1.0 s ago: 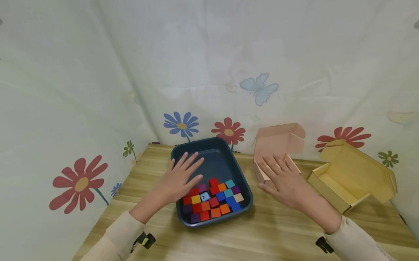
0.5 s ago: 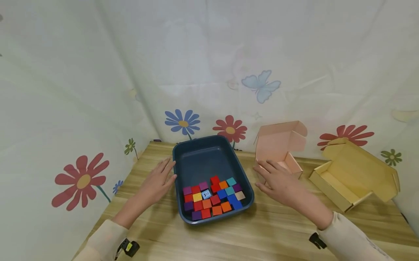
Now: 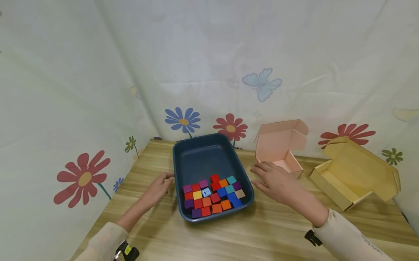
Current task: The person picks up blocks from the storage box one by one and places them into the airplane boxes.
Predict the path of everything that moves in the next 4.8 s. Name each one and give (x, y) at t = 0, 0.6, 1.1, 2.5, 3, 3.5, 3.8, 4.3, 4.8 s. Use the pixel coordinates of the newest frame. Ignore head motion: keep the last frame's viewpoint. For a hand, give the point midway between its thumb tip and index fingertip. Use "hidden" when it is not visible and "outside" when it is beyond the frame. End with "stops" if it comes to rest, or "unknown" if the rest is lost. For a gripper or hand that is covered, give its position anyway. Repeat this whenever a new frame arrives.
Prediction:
right hand: (246, 174) (236, 176) (229, 174) (211, 173) (203, 169) (204, 171) (205, 173) (207, 175) (208, 171)

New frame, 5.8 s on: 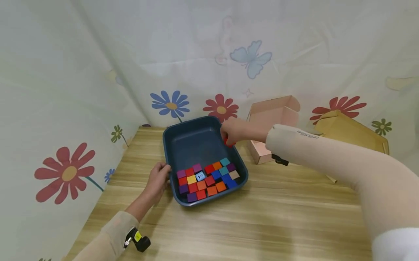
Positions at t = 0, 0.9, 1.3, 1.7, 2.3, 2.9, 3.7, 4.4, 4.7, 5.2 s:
red block: (229, 144) (264, 145) (265, 144) (264, 148) (265, 152) (261, 154) stops
right hand: (224, 142) (259, 141) (256, 142) (254, 145) (253, 152) (254, 152) (244, 140) (207, 158) (195, 161) (189, 166)

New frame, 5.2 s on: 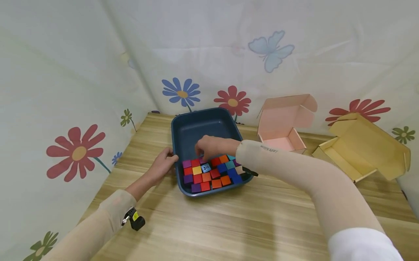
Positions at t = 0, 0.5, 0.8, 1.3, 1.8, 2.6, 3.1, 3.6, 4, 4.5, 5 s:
purple block: (202, 159) hidden hidden hidden hidden (229, 139) (250, 137) (268, 136) (272, 138) (268, 142) (267, 140)
right hand: (196, 158) (195, 160) (195, 161) (197, 160) (200, 157) (224, 142) (244, 141) (263, 140) (266, 139) (262, 145) (260, 144)

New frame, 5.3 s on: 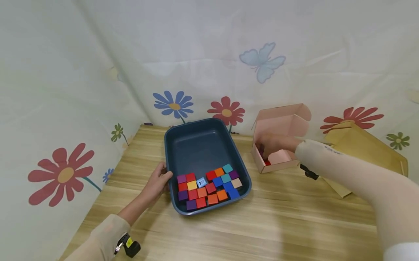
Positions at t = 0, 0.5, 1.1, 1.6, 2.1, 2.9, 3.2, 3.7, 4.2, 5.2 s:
purple block: (262, 150) (262, 152) (262, 152) (265, 155) (265, 158) stops
right hand: (254, 155) (255, 157) (254, 156) (255, 159) (256, 155) (222, 159) (208, 168) (202, 176) (202, 176) (204, 168)

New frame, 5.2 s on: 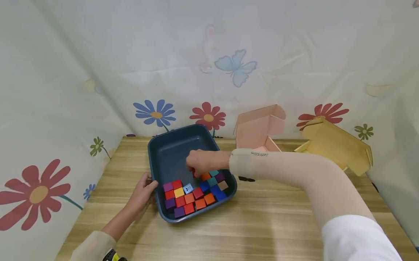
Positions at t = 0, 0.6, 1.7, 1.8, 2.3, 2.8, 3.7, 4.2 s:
red block: (195, 173) (213, 157) (253, 153) (254, 153) (257, 158) (257, 162) stops
right hand: (189, 173) (207, 160) (247, 155) (248, 156) (250, 161) (249, 160) (249, 148) (223, 165)

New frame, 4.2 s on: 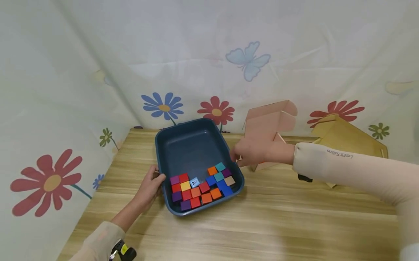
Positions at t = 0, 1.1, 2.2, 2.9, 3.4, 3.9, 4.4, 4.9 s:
teal block: (220, 167) hidden (220, 156) (246, 148) (255, 153) (273, 149) (273, 152) (269, 155)
right hand: (231, 162) (211, 169) (214, 157) (238, 150) (248, 153) (265, 150) (266, 153) (262, 156)

